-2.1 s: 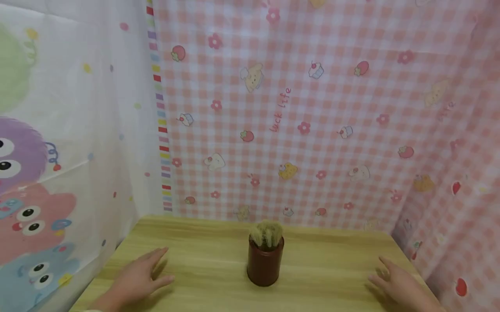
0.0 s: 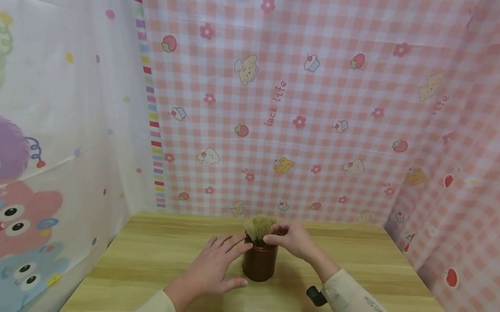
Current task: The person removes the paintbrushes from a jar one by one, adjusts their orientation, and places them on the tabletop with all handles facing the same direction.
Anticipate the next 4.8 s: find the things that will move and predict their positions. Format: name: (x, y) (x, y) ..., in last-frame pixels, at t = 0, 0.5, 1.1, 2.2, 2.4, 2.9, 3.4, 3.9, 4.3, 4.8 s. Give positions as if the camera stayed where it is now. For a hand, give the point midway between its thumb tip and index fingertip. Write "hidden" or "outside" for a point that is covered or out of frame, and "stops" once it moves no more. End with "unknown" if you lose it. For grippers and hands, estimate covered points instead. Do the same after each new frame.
yellow-handled paintbrush: hidden (272, 221) (299, 243) (286, 273) stops
right hand: (264, 234) (277, 204) (299, 220) (287, 250) (287, 249) (277, 228) (272, 229) (271, 228) (269, 231) (265, 233)

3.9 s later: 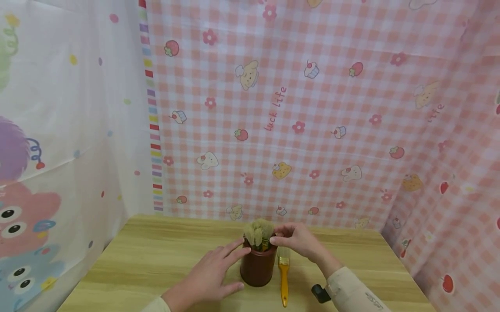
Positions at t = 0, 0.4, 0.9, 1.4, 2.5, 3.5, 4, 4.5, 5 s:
yellow-handled paintbrush: hidden hidden hidden (267, 240) (301, 214) (320, 262) (304, 277) (298, 278) (301, 279)
right hand: (269, 231) (267, 235) (264, 237) (266, 221) (305, 187) (316, 228) (299, 242) (294, 246) (295, 248)

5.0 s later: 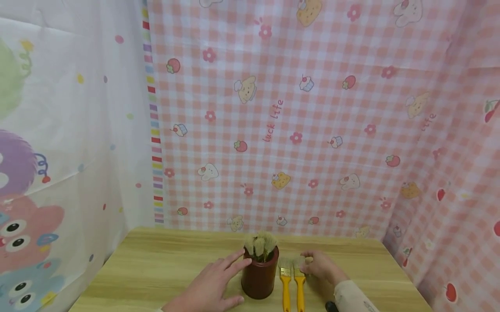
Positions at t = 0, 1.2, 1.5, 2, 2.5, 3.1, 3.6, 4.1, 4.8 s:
left hand: (248, 273) (248, 272) (248, 272) (248, 272) (249, 253) (250, 248) stops
right hand: (296, 258) (298, 258) (299, 255) (284, 236) (271, 237) (265, 238) (262, 239) (264, 236) (272, 219)

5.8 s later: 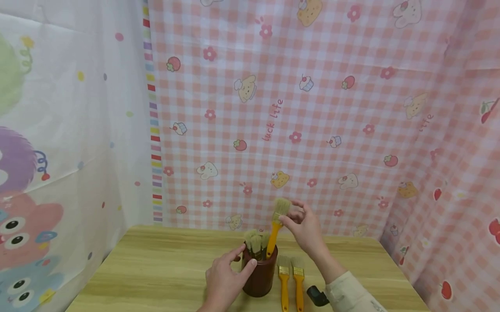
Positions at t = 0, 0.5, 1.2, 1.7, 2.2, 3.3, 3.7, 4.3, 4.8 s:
yellow-handled paintbrush: (276, 227) (293, 223) (322, 272) (314, 284) stops
right hand: (282, 206) (301, 202) (320, 244) (312, 259) (311, 264) (312, 266) (314, 255) (270, 237) (263, 238)

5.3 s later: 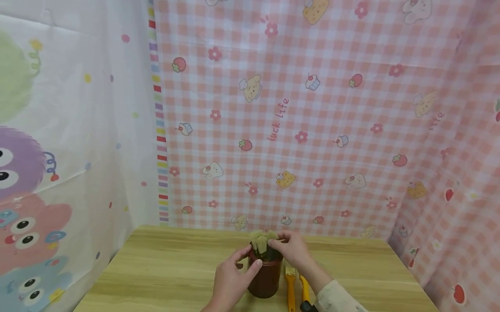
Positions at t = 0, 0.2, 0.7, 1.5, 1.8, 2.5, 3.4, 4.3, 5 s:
yellow-handled paintbrush: hidden (272, 241) (284, 227) (344, 272) (339, 287) (334, 289) (334, 289) hidden hidden
right hand: (268, 236) (272, 233) (293, 207) (338, 243) (333, 258) (328, 265) (329, 265) (263, 240) (260, 246)

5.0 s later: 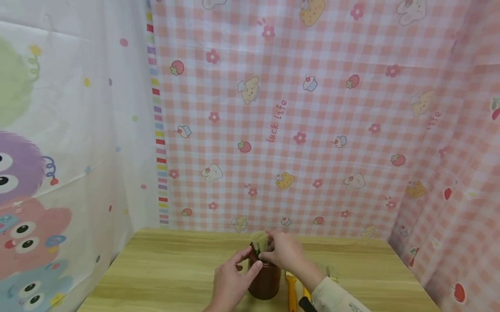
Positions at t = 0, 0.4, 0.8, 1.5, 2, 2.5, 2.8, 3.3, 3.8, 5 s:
yellow-handled paintbrush: hidden hidden (272, 241) (342, 260) (350, 289) (347, 291) (348, 291) (347, 291) stops
right hand: (260, 247) (264, 249) (273, 221) (338, 229) (342, 266) (340, 271) (339, 269) (337, 266) (336, 265) (300, 231)

